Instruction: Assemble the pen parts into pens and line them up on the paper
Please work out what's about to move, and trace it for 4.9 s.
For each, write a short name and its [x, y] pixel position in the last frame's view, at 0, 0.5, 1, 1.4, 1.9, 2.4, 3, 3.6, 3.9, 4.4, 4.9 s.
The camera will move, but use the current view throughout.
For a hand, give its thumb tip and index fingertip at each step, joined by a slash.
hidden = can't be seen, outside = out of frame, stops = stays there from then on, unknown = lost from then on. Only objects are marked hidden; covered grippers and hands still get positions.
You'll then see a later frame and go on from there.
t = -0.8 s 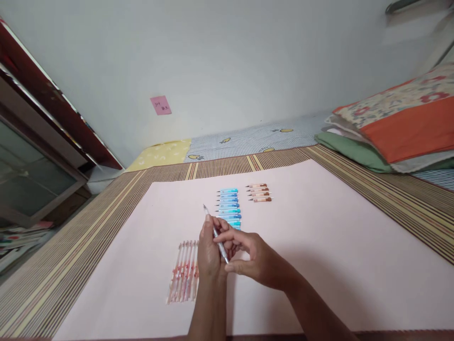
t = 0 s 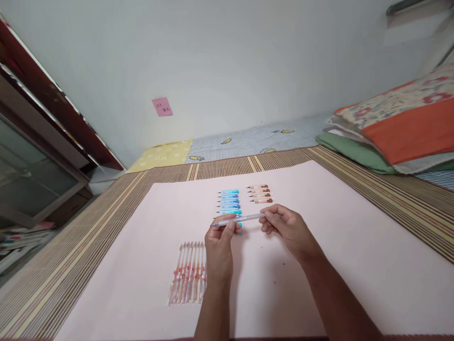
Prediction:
white pen: [239, 220] [240, 220] [241, 220] [245, 218] [249, 218] [249, 219] [249, 218] [249, 219] [247, 217] [244, 250] [234, 262]
left hand: [233, 221]/[233, 216] [233, 220]/[233, 218] [232, 220]/[233, 220] [235, 220]/[234, 219] [243, 226]/[240, 217] [244, 225]/[241, 217] [244, 225]/[241, 217] [244, 225]/[242, 220] [239, 223]/[238, 218] [227, 224]/[227, 226] [190, 219]/[191, 217]
right hand: [264, 212]/[263, 216] [266, 211]/[267, 219] [266, 211]/[266, 219] [268, 207]/[269, 216] [274, 206]/[270, 206] [272, 206]/[270, 207] [272, 206]/[270, 206] [272, 205]/[270, 206] [272, 207]/[269, 209] [237, 252]/[241, 254] unknown

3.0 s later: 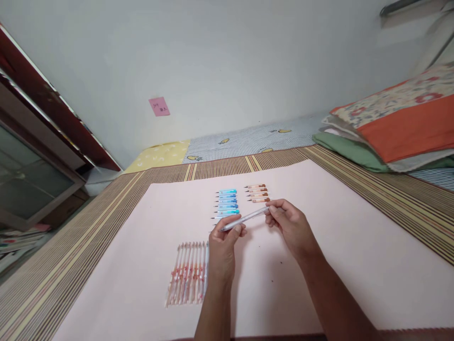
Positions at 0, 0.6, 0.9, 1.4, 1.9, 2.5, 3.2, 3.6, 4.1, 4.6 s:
white pen: [246, 218] [247, 219] [244, 217] [241, 249] [232, 262] [222, 274] stops
left hand: [242, 225]/[239, 217] [241, 225]/[239, 219] [236, 223]/[236, 218] [225, 224]/[225, 226] [187, 219]/[189, 217] [179, 220]/[180, 218] [181, 220]/[183, 219] [183, 220]/[184, 219] stops
right hand: [269, 205]/[267, 205] [269, 205]/[267, 206] [269, 207]/[266, 208] [235, 252]/[239, 254] unknown

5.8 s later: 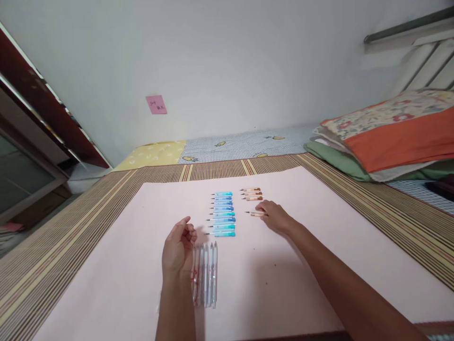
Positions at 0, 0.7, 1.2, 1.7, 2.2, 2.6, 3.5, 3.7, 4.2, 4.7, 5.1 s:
peach pen barrel: [257, 212] [257, 235] [248, 236] [249, 230] [229, 221] stops
white ink refill: [256, 213] [254, 238] [254, 238] [255, 237] [255, 237] [257, 236] [264, 222] [265, 223] [273, 217] stops
peach pen top with brown end: [260, 215] [259, 243] [263, 242] [269, 240] stops
left hand: [188, 220]/[188, 218] [213, 220]/[215, 220] [248, 234]/[242, 231] [249, 234]/[244, 233] [230, 226]/[228, 225] [233, 227]/[235, 226] [232, 228]/[228, 227] [233, 227]/[231, 222] [236, 226]/[234, 220] [234, 224]/[230, 223] [232, 222]/[226, 225]
right hand: [264, 215]/[259, 214] [263, 234]/[257, 239] [252, 241]/[248, 241] [251, 227]/[247, 223] [278, 231]/[271, 234] [273, 233]/[270, 237] [277, 230]/[271, 229] [278, 229]/[272, 228] [240, 230]/[241, 237] [241, 230]/[243, 238] [247, 225]/[245, 229]

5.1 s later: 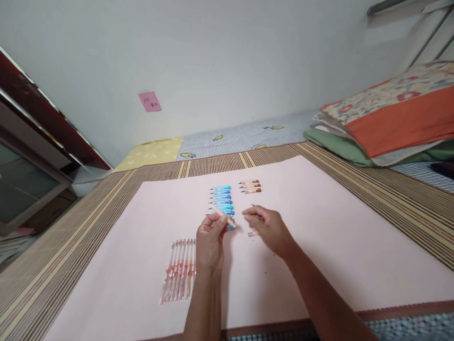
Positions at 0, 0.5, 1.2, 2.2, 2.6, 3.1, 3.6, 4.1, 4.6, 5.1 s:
peach pen barrel: [224, 217] [225, 217] [224, 218] [242, 225] [244, 228] [250, 229] [251, 235] [249, 236] [252, 233] [253, 228]
white ink refill: [256, 207] [264, 213] [265, 215] [277, 203] [272, 205] [261, 216] [264, 217] [257, 219] [260, 216] [261, 215]
left hand: [227, 217]/[223, 219] [227, 216]/[226, 215] [225, 217]/[225, 215] [245, 227]/[244, 224] [246, 228]/[247, 225] [249, 231]/[255, 230] [249, 233]/[262, 234] [249, 231]/[258, 233] [254, 233]/[259, 230] [252, 232]/[257, 231]
right hand: [244, 218]/[242, 222] [278, 215]/[275, 221] [278, 221]/[276, 223] [288, 191]/[283, 194] [280, 195]/[277, 198] [265, 206]/[257, 211] [267, 202]/[260, 206] [259, 202]/[256, 211] [265, 199]/[254, 205] [259, 203]/[248, 209]

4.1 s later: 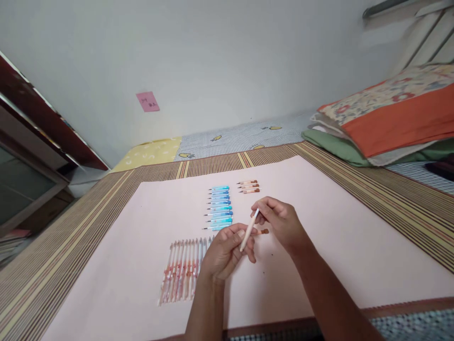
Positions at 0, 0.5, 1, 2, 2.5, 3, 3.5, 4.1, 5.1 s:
peach pen barrel: [247, 236] [250, 233] [251, 228] [228, 224] [232, 222] [234, 223] [232, 223] [232, 225] [242, 221]
white ink refill: [254, 219] [256, 216] [255, 215] [231, 209] [238, 211] [245, 215] [243, 216] [242, 219] hidden
peach pen top with brown end: [262, 232] [262, 232] [262, 232] [257, 225] [267, 205] [266, 205] [267, 206] [261, 208] [261, 206]
left hand: [247, 231]/[257, 233] [252, 232]/[257, 230] [250, 232]/[255, 231] [231, 224]/[232, 220] [232, 225]/[234, 222] [231, 225]/[236, 221] [230, 224]/[235, 220] [236, 225]/[239, 220] [242, 221]/[243, 227]
right hand: [257, 202]/[254, 211] [263, 199]/[252, 205] [257, 203]/[246, 209] [260, 225]/[259, 227] [267, 206]/[266, 205] [270, 207]/[268, 203] [271, 208]/[269, 205] [263, 208]/[259, 206] [256, 208]/[254, 213]

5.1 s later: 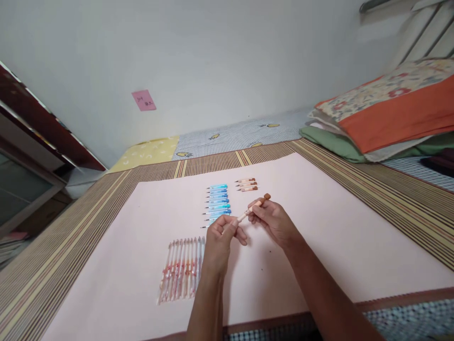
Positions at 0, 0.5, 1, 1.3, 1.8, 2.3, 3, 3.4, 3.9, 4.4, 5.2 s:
peach pen barrel: [240, 220] [242, 219] [243, 221] [246, 222] [246, 217] [244, 220] [244, 219] [242, 221] [234, 218] [238, 217] [230, 218]
left hand: [239, 219]/[240, 226] [241, 219]/[242, 226] [244, 225]/[247, 219] [240, 217]/[244, 226] [243, 221]/[242, 227] [244, 223]/[244, 228] [248, 222]/[251, 227] [247, 222]/[250, 224] [239, 216]/[242, 218] [236, 215]/[241, 222] [235, 214]/[235, 222]
right hand: [253, 206]/[251, 211] [249, 211]/[249, 209] [246, 206]/[253, 218] [251, 204]/[259, 213] [257, 198]/[252, 208] [253, 203]/[247, 206] [252, 207]/[245, 208] [251, 204]/[244, 209] [252, 202]/[241, 206] [249, 203]/[244, 206] [265, 195]/[260, 188]

